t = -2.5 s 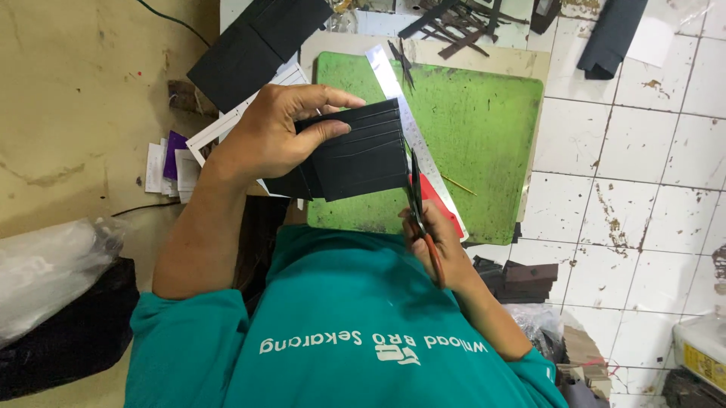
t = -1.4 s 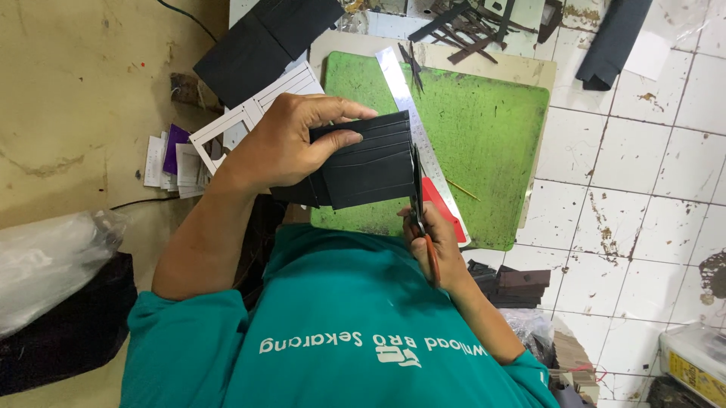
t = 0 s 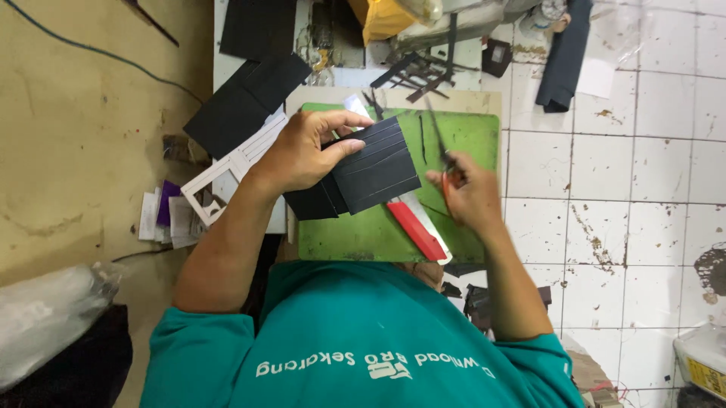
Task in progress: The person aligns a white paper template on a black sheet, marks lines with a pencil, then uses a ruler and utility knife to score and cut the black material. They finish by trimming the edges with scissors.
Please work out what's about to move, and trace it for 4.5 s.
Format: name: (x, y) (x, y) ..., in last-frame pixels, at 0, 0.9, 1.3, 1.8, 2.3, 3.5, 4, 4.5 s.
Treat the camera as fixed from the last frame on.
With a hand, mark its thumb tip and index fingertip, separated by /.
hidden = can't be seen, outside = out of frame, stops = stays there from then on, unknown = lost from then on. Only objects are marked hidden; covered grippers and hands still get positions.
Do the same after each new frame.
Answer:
black leather wallet panel: (352, 172) (324, 185) (330, 177) (327, 174) (329, 176) (329, 174) (332, 178) (345, 178)
red utility knife: (415, 229) (431, 204) (360, 225) (358, 223) (356, 222) (362, 227) (366, 232) (413, 229)
left hand: (361, 146)/(375, 123) (324, 159)/(327, 139) (338, 189)/(327, 159) (340, 196)/(327, 159) (340, 195)/(328, 159) (336, 193)/(326, 160) (337, 195)/(326, 163) (337, 189)/(323, 171)
right hand: (426, 178)/(441, 161) (431, 219)/(430, 201) (373, 255)/(369, 223) (372, 254)/(364, 223) (373, 255)/(360, 222) (376, 258)/(367, 231) (387, 266)/(371, 234) (383, 241)/(397, 233)

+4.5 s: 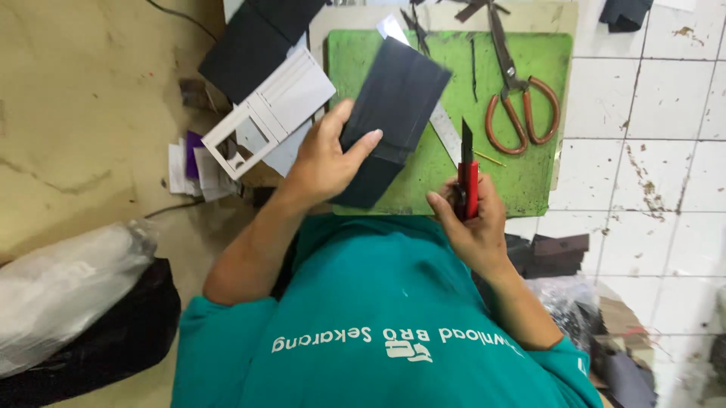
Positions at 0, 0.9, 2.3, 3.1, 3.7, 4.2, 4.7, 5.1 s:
black leather wallet panel: (386, 122) (379, 142) (367, 140) (369, 133) stops
red utility knife: (468, 181) (468, 136) (408, 96) (480, 158) (485, 189) (411, 222) stops
steel ruler: (440, 119) (440, 119) (440, 119) (432, 111) (427, 118) (384, 130) stops
left hand: (377, 135)/(359, 114) (384, 169)/(366, 124) (363, 129)/(362, 106) (382, 136)/(373, 91) (384, 137)/(372, 89) (386, 146)/(365, 82) stops
right hand: (430, 195)/(447, 185) (418, 158)/(446, 145) (385, 137)/(401, 111) (450, 178)/(482, 162) (464, 193)/(476, 198) (411, 231)/(421, 197) stops

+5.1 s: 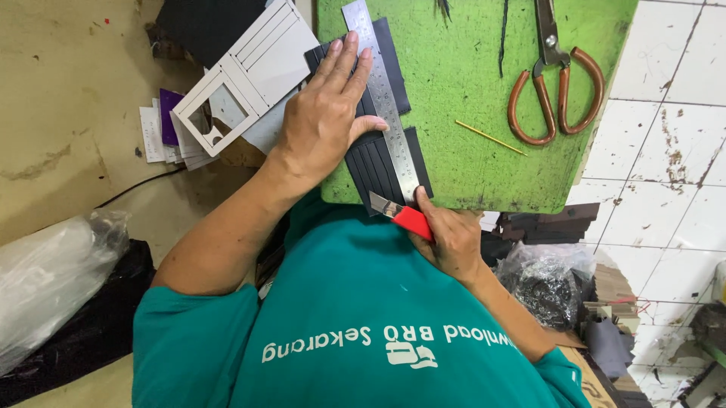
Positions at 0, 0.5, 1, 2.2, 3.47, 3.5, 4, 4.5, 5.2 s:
red utility knife: (408, 219) (409, 218) (406, 217) (412, 232) (411, 229) (411, 229) (412, 229) (412, 228) (406, 82)
steel ruler: (387, 108) (386, 107) (386, 106) (392, 122) (387, 108) (388, 109) (388, 114) (387, 114) (388, 125)
left hand: (385, 127)/(369, 52) (387, 128)/(369, 52) (390, 123)/(367, 53) (390, 121)/(369, 55) (390, 125)/(369, 54) (390, 124)/(369, 54) (393, 129)/(369, 55) (395, 130)/(369, 54) (400, 142)/(373, 57)
right hand: (409, 226)/(421, 192) (409, 225)/(422, 191) (407, 224)/(421, 189) (412, 235)/(426, 200) (408, 234)/(424, 201) (408, 234)/(424, 201) (409, 233)/(424, 200) (409, 234)/(425, 200) (411, 133)/(419, 81)

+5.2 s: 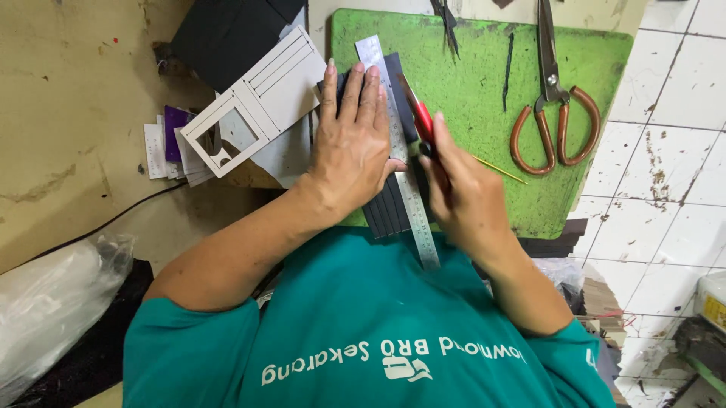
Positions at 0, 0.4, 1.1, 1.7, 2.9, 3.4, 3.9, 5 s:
red utility knife: (422, 116) (405, 92) (420, 171) (415, 115) (420, 172) (431, 202) (428, 198) (434, 208)
steel ruler: (399, 152) (393, 146) (393, 143) (394, 153) (391, 147) (399, 160) (404, 172) (409, 179)
left hand: (410, 166)/(386, 86) (400, 153)/(387, 84) (405, 164)/(385, 82) (407, 165)/(385, 79) (406, 167)/(384, 82) (406, 168)/(390, 116) (415, 206)/(397, 119) (420, 206)/(398, 118)
right hand: (425, 163)/(436, 116) (413, 143)/(415, 90) (434, 226)/(431, 179) (421, 163)/(426, 116) (431, 224)/(431, 180) (432, 236)/(440, 204) (430, 238)/(436, 201) (431, 242)/(443, 211)

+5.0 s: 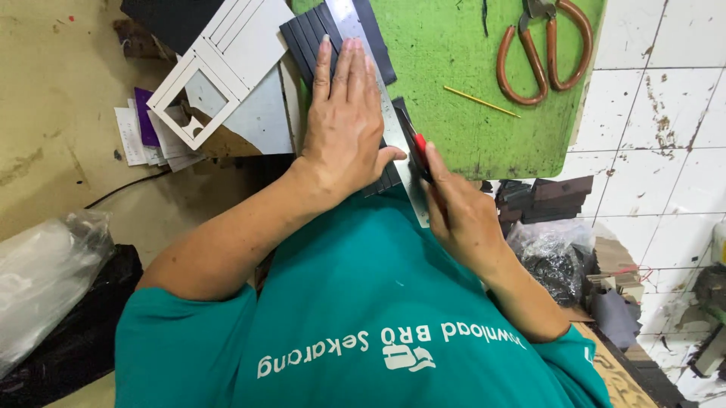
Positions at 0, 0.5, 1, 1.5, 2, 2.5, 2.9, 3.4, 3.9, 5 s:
black leather wallet panel: (354, 91) (353, 91) (355, 96) (354, 95) (359, 104) (359, 101) (355, 78) (313, 3) outside (331, 20)
large scissors with brown handles: (541, 25) (541, 25) (541, 25) (541, 25) (541, 25) (541, 25) (541, 25) (543, 9) (451, 178) (437, 177)
red utility knife: (419, 144) (412, 135) (434, 195) (461, 219) (457, 175) (470, 137) (450, 120) (465, 132) stops
steel ruler: (385, 104) (379, 95) (395, 113) (391, 136) (417, 88) (422, 68) (444, 30) (464, 44) stops
left hand: (408, 156)/(373, 57) (406, 155)/(372, 58) (409, 153)/(372, 56) (409, 158)/(368, 55) (366, 131)/(297, 84) (354, 110)/(298, 75) (335, 82)/(321, 74) (306, 59)/(263, 9) (321, 54)/outside (335, 81)/(286, 16)
right hand: (423, 187)/(430, 147) (421, 185)/(422, 137) (442, 244)/(443, 202) (455, 241)/(462, 208) (446, 182)/(463, 152) (448, 154)/(481, 107) (439, 146)/(468, 106) (533, 48)/outside (446, 211)/(425, 179) (427, 205)/(412, 176)

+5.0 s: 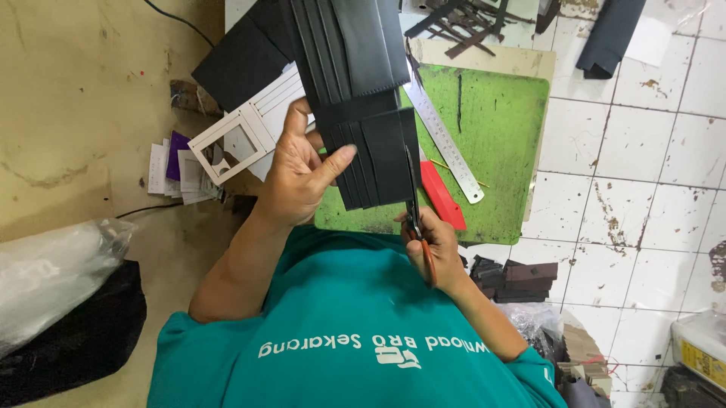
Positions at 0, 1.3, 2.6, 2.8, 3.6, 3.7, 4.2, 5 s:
black leather wallet panel: (357, 104) (365, 120) (362, 123) stops
large scissors with brown handles: (417, 224) (422, 227) (424, 238) (422, 242) (423, 250) (422, 248) (426, 249) (427, 244)
left hand: (354, 141)/(329, 98) (376, 155)/(349, 116) (363, 158)/(342, 124) (372, 159)/(350, 124) (377, 160)/(354, 121) (377, 161)/(354, 122) (361, 154)/(338, 117) (379, 165)/(351, 121)
right hand: (408, 242)/(398, 222) (406, 230)/(405, 231) (407, 229)/(404, 231) (408, 231)/(403, 230) (406, 231)/(404, 230) (405, 228)/(405, 229) (399, 224)/(405, 228) (405, 220)/(405, 228)

